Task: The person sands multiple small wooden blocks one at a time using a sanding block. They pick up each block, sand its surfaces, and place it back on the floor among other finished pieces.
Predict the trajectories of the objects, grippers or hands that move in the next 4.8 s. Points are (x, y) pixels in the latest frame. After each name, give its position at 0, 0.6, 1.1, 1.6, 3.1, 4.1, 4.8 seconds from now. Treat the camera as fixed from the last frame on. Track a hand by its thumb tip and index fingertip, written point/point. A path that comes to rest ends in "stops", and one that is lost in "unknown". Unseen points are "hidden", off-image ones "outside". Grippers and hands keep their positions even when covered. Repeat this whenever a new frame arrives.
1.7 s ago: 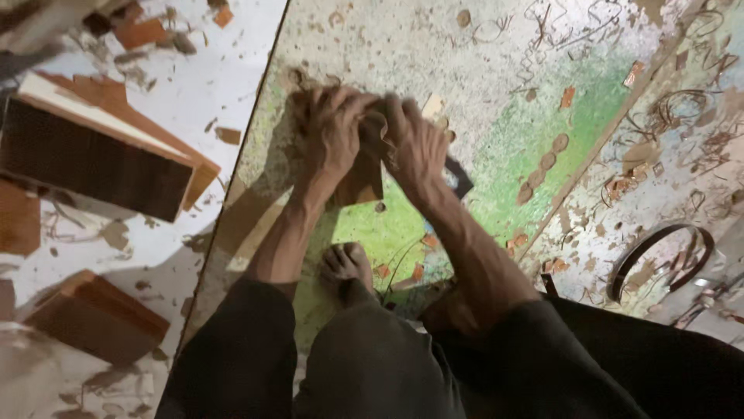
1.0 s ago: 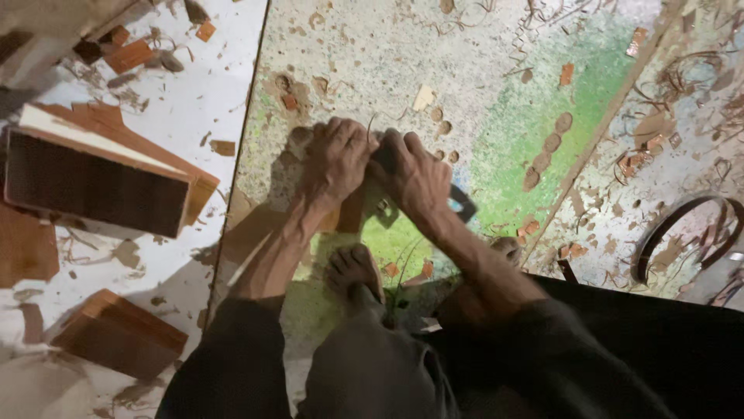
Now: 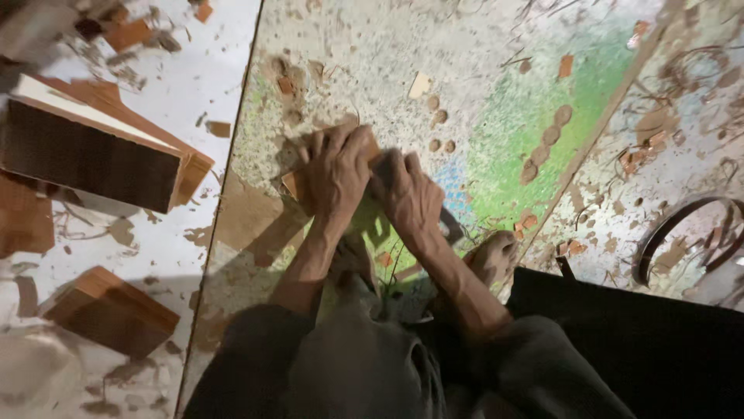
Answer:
black slotted metal blade: (432, 214) (460, 203) (485, 143) (383, 195) (398, 229) (392, 173) (407, 198)
honey-brown wooden block: (330, 170) (329, 181) (339, 186) (340, 219) (368, 201) (369, 214) (368, 245)
left hand: (363, 142)/(364, 126) (316, 144)/(312, 133) (337, 162)/(323, 140) (314, 188)/(311, 188) (90, 153)/(143, 178) (359, 158)/(365, 150) (300, 179)/(295, 152)
right hand: (371, 174)/(390, 158) (371, 186)/(380, 161) (453, 129)/(464, 122) (372, 202)/(382, 177) (416, 182)/(405, 179) (379, 186)/(388, 145) (387, 210)/(391, 183)

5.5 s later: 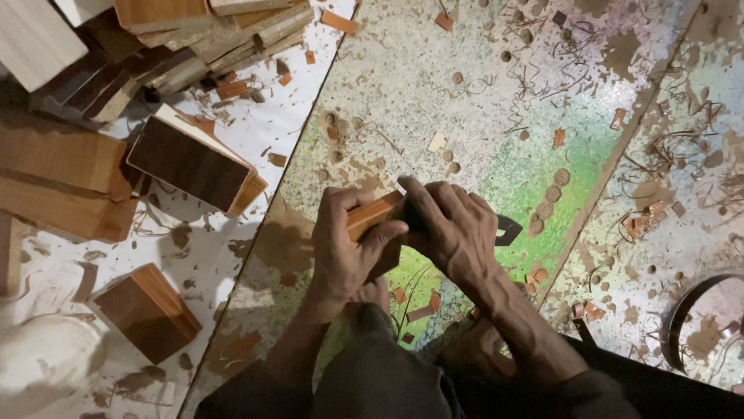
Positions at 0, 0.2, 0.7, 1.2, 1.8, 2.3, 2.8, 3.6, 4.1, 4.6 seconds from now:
black slotted metal blade: (493, 227) (491, 213) (471, 223) (487, 237) (389, 212) (534, 162) (522, 193) hidden hidden (534, 242)
honey-brown wooden block: (374, 221) (368, 233) (422, 220) (326, 205) (118, 173) (118, 173) (200, 117) (215, 171) stops
honey-brown striped wooden block: (58, 151) (58, 151) (58, 151) (58, 151) (58, 151) (58, 151) (58, 151) (58, 151) outside (427, 210)
left hand: (398, 231)/(365, 199) (392, 231)/(369, 207) (349, 170)/(340, 151) (372, 201)/(402, 185) (184, 173)/(138, 157) (86, 106)/(10, 130) (264, 158)/(277, 125) (33, 105)/(7, 100) outside (431, 191)/(442, 184)
right hand: (394, 228)/(404, 180) (398, 236)/(384, 200) (458, 235)/(468, 218) (483, 220)/(490, 210) (375, 219)/(373, 191) (513, 185)/(518, 151) (506, 205)/(507, 172) unknown

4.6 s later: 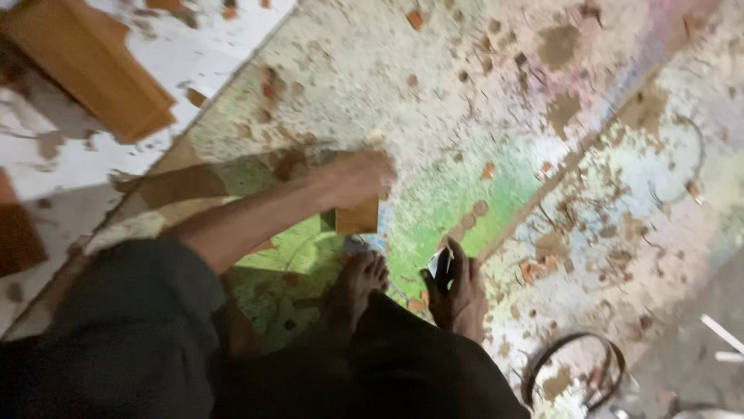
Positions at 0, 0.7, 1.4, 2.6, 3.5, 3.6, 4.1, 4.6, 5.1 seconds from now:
black slotted metal blade: (443, 265) (439, 232) (436, 247) (428, 186) (470, 273) (465, 258) (471, 235) (423, 275) (445, 290)
honey-brown striped wooden block: (358, 207) (365, 216) (358, 182) (348, 219) (388, 219) (388, 222) (387, 207) (371, 197) (354, 203)
left hand: (368, 190)/(380, 186) (372, 172)/(384, 165) (365, 160)/(369, 158) (312, 199)/(306, 195) (387, 184)/(395, 171) (387, 187)/(395, 171) (351, 151)/(350, 156) (408, 184)/(414, 178) (400, 215)/(412, 196)
right hand: (421, 270)/(448, 238) (380, 184)/(397, 177) (375, 203)/(395, 183) (357, 203)/(352, 171) (395, 230)/(413, 219) (396, 218)/(411, 203) (398, 212)/(416, 186) (385, 258)/(421, 231) (394, 231)/(418, 221)

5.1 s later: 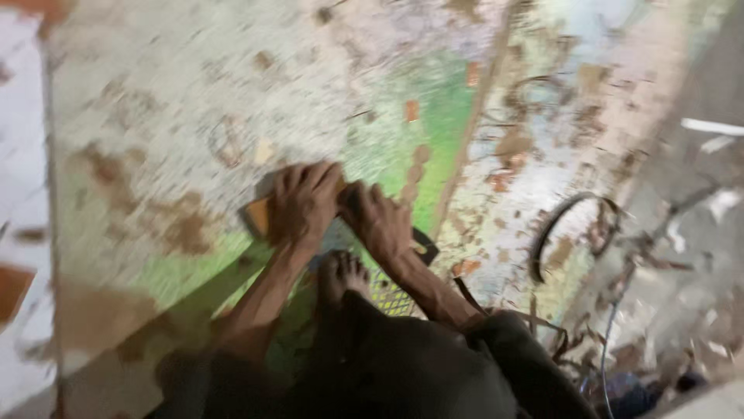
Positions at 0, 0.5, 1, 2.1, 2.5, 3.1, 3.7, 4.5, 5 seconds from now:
black slotted metal blade: (416, 242) (395, 246) (379, 130) (407, 223) (409, 178) (402, 222) (403, 188) (415, 252) (414, 190)
honey-brown striped wooden block: (285, 209) (262, 194) (285, 208) (326, 169) (339, 187) (292, 186) (279, 183) (329, 184) (337, 203)
left hand: (337, 193)/(338, 169) (328, 185)/(328, 172) (325, 187)/(299, 141) (320, 136)/(324, 122) (323, 140)/(324, 131) (312, 156)/(302, 145) (325, 167)/(326, 150) (318, 154)/(321, 145) (322, 162)/(318, 136)
right hand: (341, 210)/(359, 187) (322, 214)/(344, 194) (328, 185)/(309, 172) (334, 191)/(356, 175) (324, 160)/(335, 135) (330, 202)/(344, 175) (323, 189)/(322, 160) (341, 232)/(350, 212) (329, 183)/(337, 156)

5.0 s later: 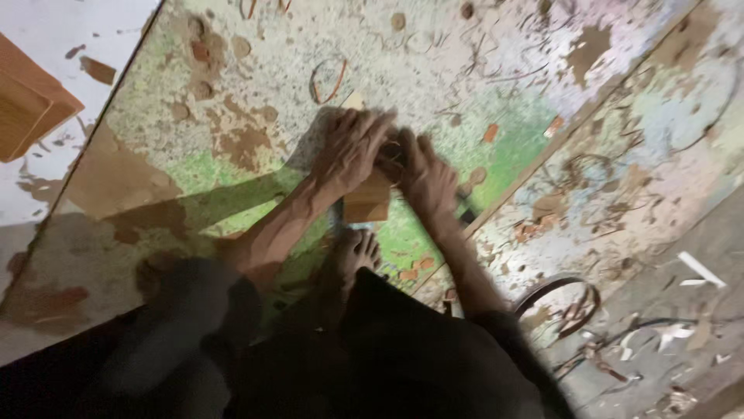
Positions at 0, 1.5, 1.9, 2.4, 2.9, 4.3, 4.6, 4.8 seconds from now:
black slotted metal blade: (458, 207) (427, 259) (445, 237) (439, 242) (439, 236) (393, 179) (412, 217) (392, 226)
honey-brown striped wooden block: (367, 186) (347, 191) (331, 188) (339, 177) outside stops
left hand: (381, 143)/(391, 117) (386, 170)/(387, 156) (381, 180)/(381, 167) (348, 90)/(337, 93) outside outside outside outside
right hand: (382, 165)/(401, 143) (371, 210)/(394, 198) (387, 179)/(397, 166) (369, 196)/(393, 179) (420, 236)/(435, 227) (380, 181)/(385, 162) (397, 204)/(428, 183) (370, 213)/(391, 186)

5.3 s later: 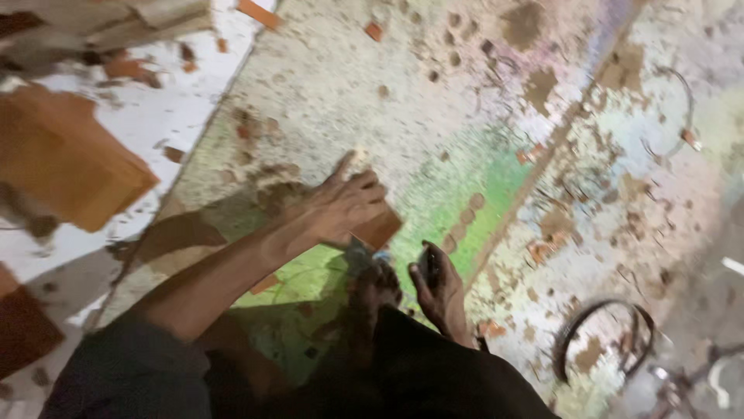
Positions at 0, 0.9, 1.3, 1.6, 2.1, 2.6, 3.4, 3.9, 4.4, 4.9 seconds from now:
black slotted metal blade: (431, 268) (467, 216) (436, 278) (473, 210) (456, 258) (456, 264) (462, 243) (464, 264) (450, 272) (462, 200)
dark reddish-brown wooden block: (370, 219) (387, 229) (362, 239) (364, 233) (355, 220) (348, 228) (345, 221) (358, 223) (377, 229) (376, 225)
left hand: (349, 239)/(379, 206) (382, 194)/(386, 180) (379, 196)/(380, 192) (397, 207)/(390, 199) (378, 190)/(378, 180) (388, 212)/(391, 197) (382, 229)/(383, 222) (344, 182)/(341, 175) (377, 197)/(381, 180) (379, 181)/(375, 162)
right hand: (412, 263)/(427, 238) (390, 205)/(398, 187) (375, 240)/(395, 220) (396, 217)/(402, 193) (389, 232)/(399, 215) (393, 224)/(407, 212) (390, 229)/(405, 209) (393, 237)/(403, 222) (385, 225)/(400, 212) (381, 197)/(390, 169)

